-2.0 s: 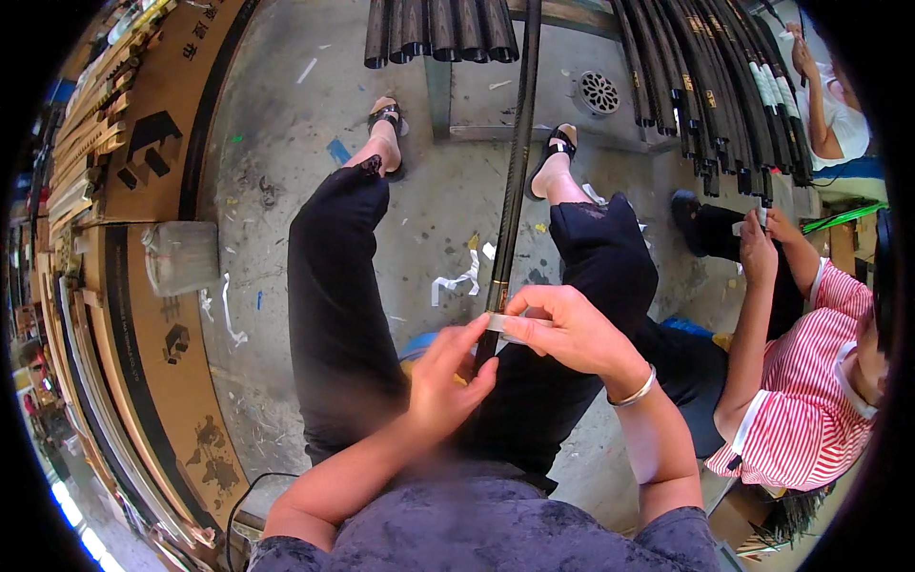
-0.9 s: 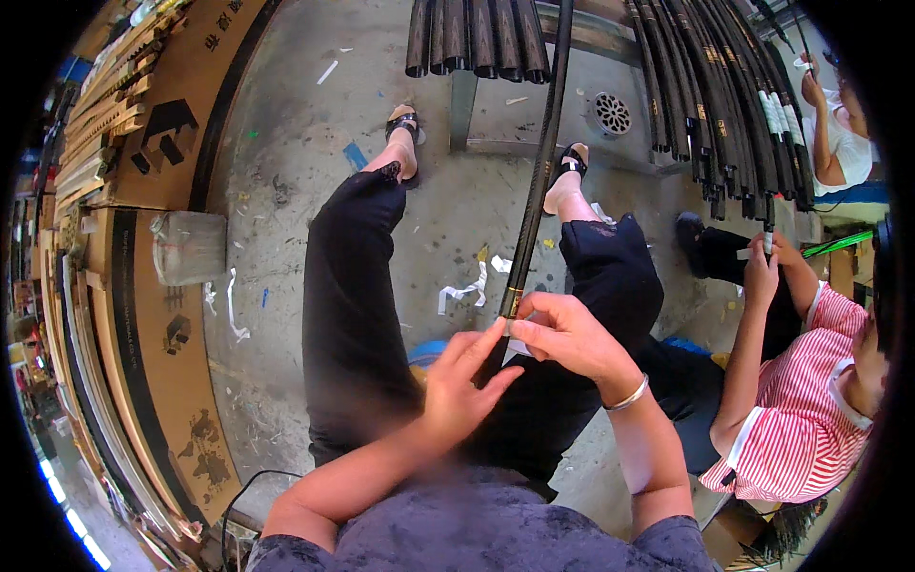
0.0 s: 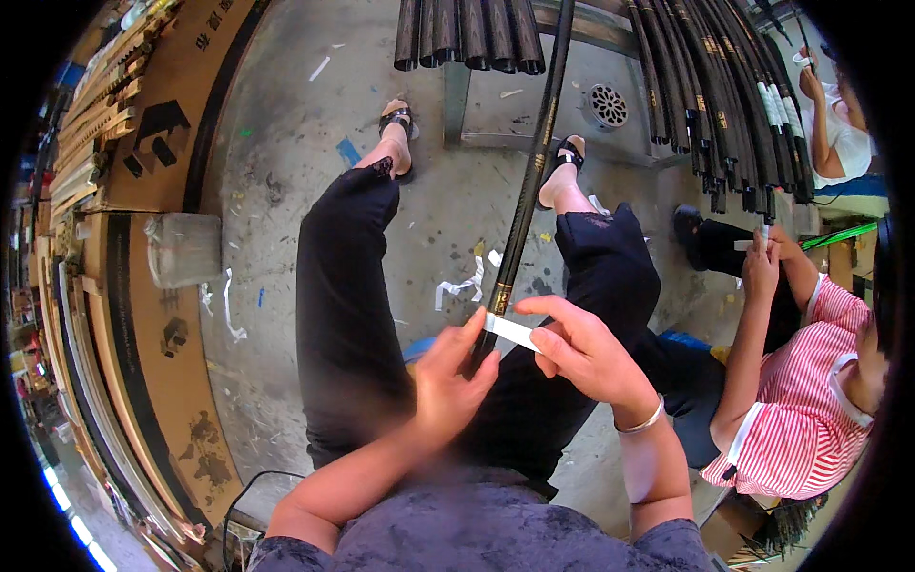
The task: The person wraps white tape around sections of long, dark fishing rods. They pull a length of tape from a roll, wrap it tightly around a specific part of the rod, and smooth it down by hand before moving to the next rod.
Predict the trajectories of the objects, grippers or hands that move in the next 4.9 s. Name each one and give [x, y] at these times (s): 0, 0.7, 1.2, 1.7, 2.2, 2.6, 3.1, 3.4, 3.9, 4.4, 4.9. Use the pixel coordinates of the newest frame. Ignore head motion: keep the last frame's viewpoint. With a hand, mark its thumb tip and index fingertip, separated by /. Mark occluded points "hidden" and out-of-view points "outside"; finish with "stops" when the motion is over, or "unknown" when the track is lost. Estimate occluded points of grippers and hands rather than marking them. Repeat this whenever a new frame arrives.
left hand: [490, 356]/[481, 308] [481, 353]/[476, 314] [496, 359]/[480, 318] [493, 352]/[470, 320] [486, 352]/[463, 326] [487, 354]/[469, 322] [488, 352]/[478, 320] [484, 353]/[473, 321] [476, 350]/[467, 323] [486, 351]/[466, 323] [492, 352]/[481, 338]
right hand: [534, 336]/[522, 312] [530, 332]/[519, 310] [528, 337]/[521, 311] [530, 336]/[520, 310] [526, 337]/[518, 310] [527, 341]/[519, 311] [524, 352]/[524, 310] [524, 350]/[524, 310] [526, 345]/[519, 310] stops

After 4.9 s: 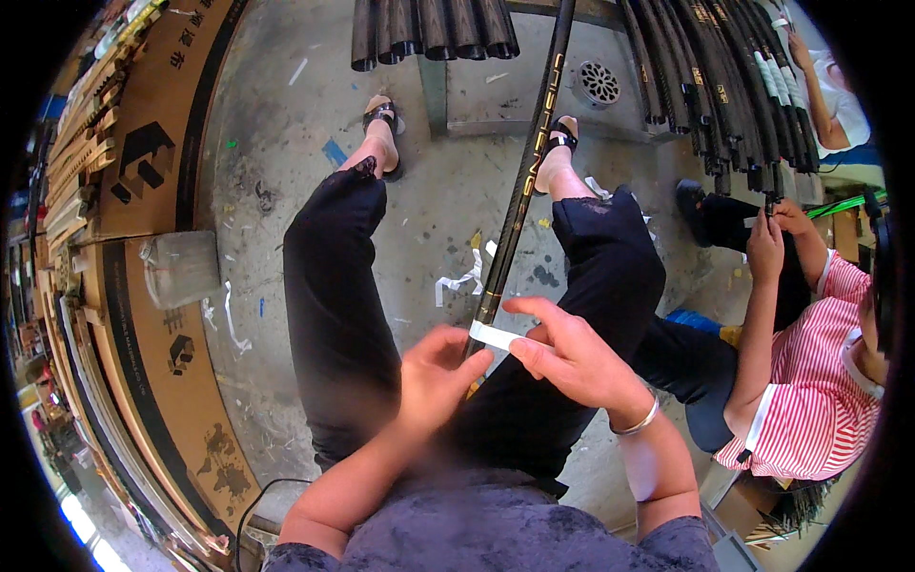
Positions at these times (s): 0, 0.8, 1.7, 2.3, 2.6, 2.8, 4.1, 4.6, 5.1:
dark fishing rod with gold lettering: [523, 183] [522, 184] [522, 180] [521, 177] [522, 175] [522, 174] [523, 156] [518, 171] [524, 159]
roll of white tape: [510, 342] [517, 344] [509, 340] [507, 338] [503, 337] [500, 335] [493, 311] [479, 309] [480, 312]
left hand: [489, 356]/[477, 341] [490, 356]/[475, 348] [480, 352]/[478, 345] [474, 349]/[454, 331] [470, 349]/[452, 334] [467, 349]/[452, 334] [486, 367]/[474, 312] [496, 365]/[478, 336] [484, 357]/[483, 342]
right hand: [517, 348]/[513, 313] [518, 350]/[519, 314] [513, 346]/[514, 310] [506, 342]/[507, 312] [504, 341]/[503, 311] [500, 338]/[501, 311] [486, 311]/[477, 303] [480, 304]/[474, 295] [488, 314]/[480, 306]

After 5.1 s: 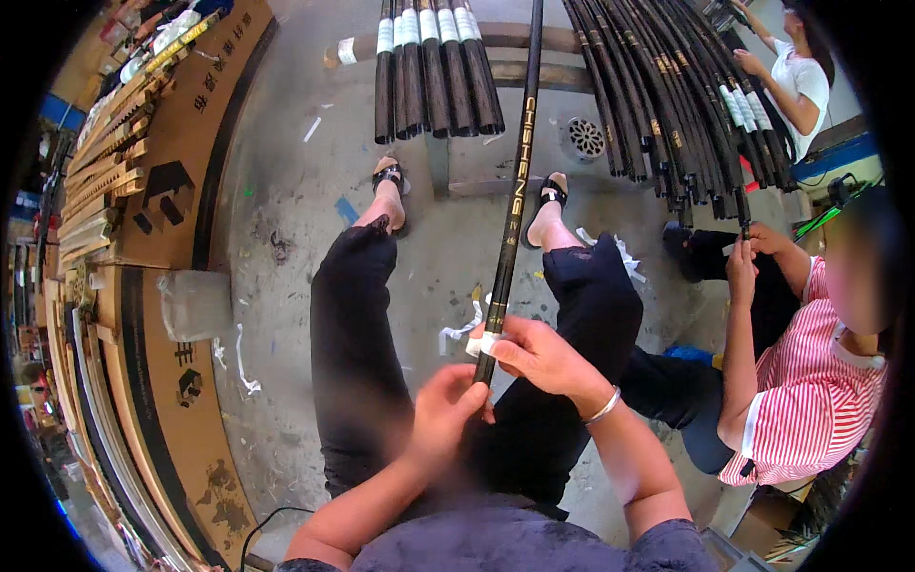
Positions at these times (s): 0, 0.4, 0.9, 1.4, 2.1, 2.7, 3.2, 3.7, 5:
dark fishing rod with gold lettering: [515, 214] [519, 227] [513, 232] [516, 233] [508, 238] stops
roll of white tape: [480, 346] [480, 351] [478, 352] [478, 354] [475, 359] [481, 369] [490, 379] stops
left hand: [485, 385]/[484, 373] [496, 391]/[493, 372] [491, 386]/[490, 376] [492, 390]/[494, 377] [489, 391]/[488, 378] [485, 393]/[476, 357] [491, 389]/[482, 351] [494, 396]/[486, 356] [483, 387]/[477, 356]
right hand: [487, 347]/[480, 342] [493, 346]/[482, 338] [490, 349]/[480, 343] [491, 352]/[479, 345] [485, 357]/[475, 350] [483, 360]/[469, 346] [482, 360]/[474, 348] [483, 363]/[472, 351] [492, 369]/[485, 356]

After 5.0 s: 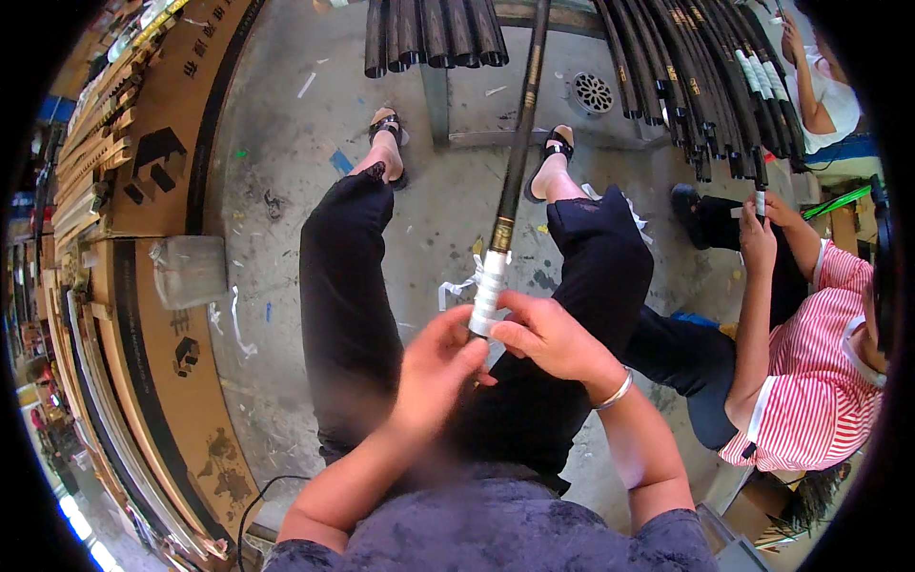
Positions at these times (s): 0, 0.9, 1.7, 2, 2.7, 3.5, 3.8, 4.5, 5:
dark fishing rod with gold lettering: [512, 183] [507, 188] [506, 194] [497, 192] [555, 169] [511, 46] outside outside outside
roll of white tape: [496, 340] [508, 343] [494, 340] [499, 337] [491, 312] [512, 324] [499, 317] [478, 309] [476, 307]
left hand: [483, 345]/[477, 311] [478, 353]/[463, 312] [487, 362]/[482, 320] [482, 337]/[474, 322] [502, 343]/[505, 310] [467, 240]/[483, 218] [440, 128]/[463, 115] outside outside
right hand: [492, 325]/[485, 311] [500, 341]/[497, 322] [470, 335]/[477, 318] [489, 328]/[487, 310] [494, 305]/[498, 267] [515, 303]/[509, 279] [493, 302]/[490, 278] [468, 311]/[467, 280] [466, 313]/[464, 284]

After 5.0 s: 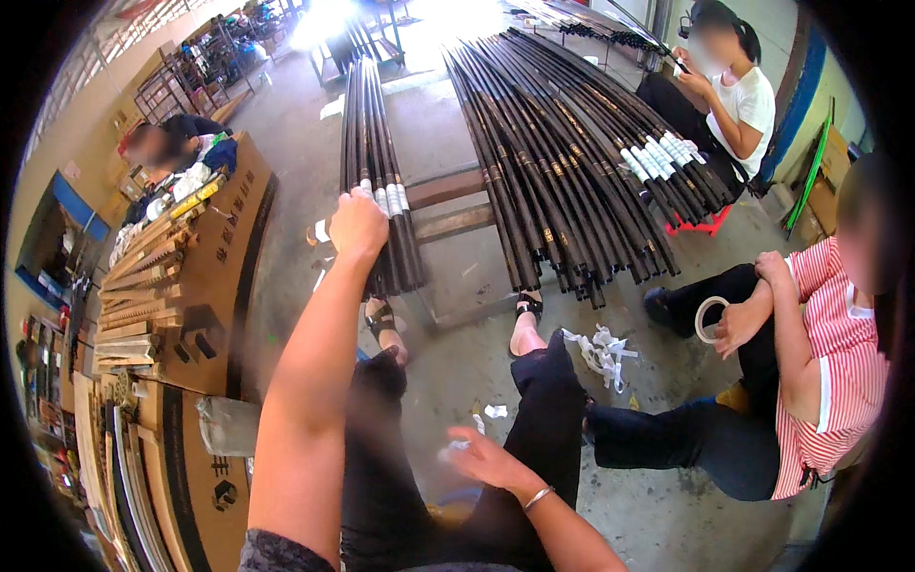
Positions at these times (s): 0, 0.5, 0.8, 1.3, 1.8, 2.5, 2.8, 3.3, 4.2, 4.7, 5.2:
roll of white tape: [457, 452] [455, 450] [459, 452] [460, 450] [555, 473] [570, 519] [557, 526] [546, 530] [555, 536] [549, 537] [543, 532]
left hand: [371, 202]/[362, 200] [387, 197]/[363, 189] [390, 220]/[371, 197] [389, 390]/[383, 370] [388, 495]/[367, 480] [392, 532]/[386, 527] [391, 547]/[385, 540] unknown
right hand: [447, 457]/[448, 436] [445, 455]/[448, 435] [444, 453]/[450, 432] [448, 455]/[455, 440] [538, 486]/[565, 446] [542, 534]/[555, 498] [538, 539]/[543, 507] [527, 549]/[543, 508] [530, 554]/[564, 511] [522, 556]/[556, 514] [516, 549]/[552, 506]

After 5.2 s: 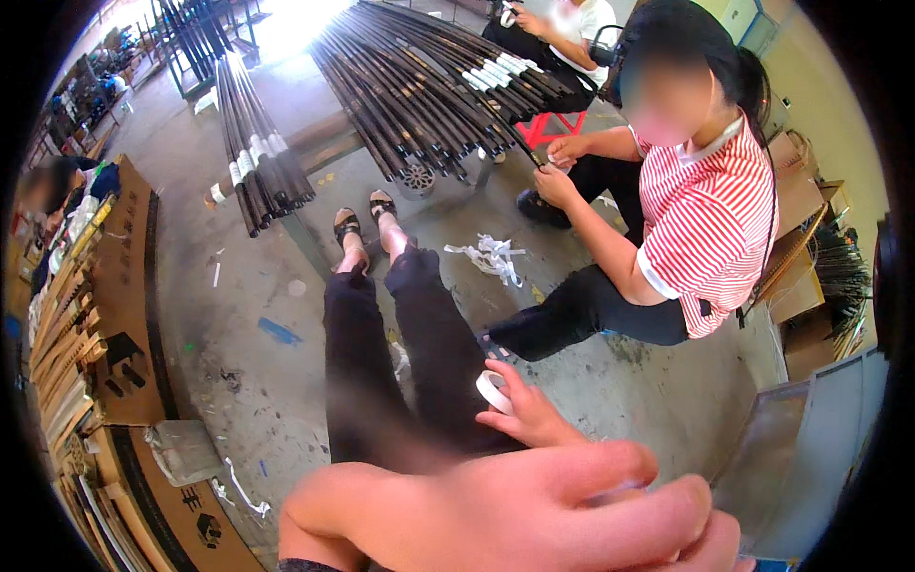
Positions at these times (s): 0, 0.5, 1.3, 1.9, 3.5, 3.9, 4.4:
roll of white tape: [496, 392] [495, 382] hidden hidden [475, 318] [430, 293] [437, 288]
dark fishing rod with gold lettering: hidden hidden hidden hidden [321, 171] [331, 187] [321, 139]
right hand: [480, 418]/[491, 364] [478, 409]/[491, 350] [495, 378]/[505, 323] [511, 343]/[518, 303] [479, 336]/[476, 297] [442, 304]/[435, 265] [445, 297]/[440, 264]

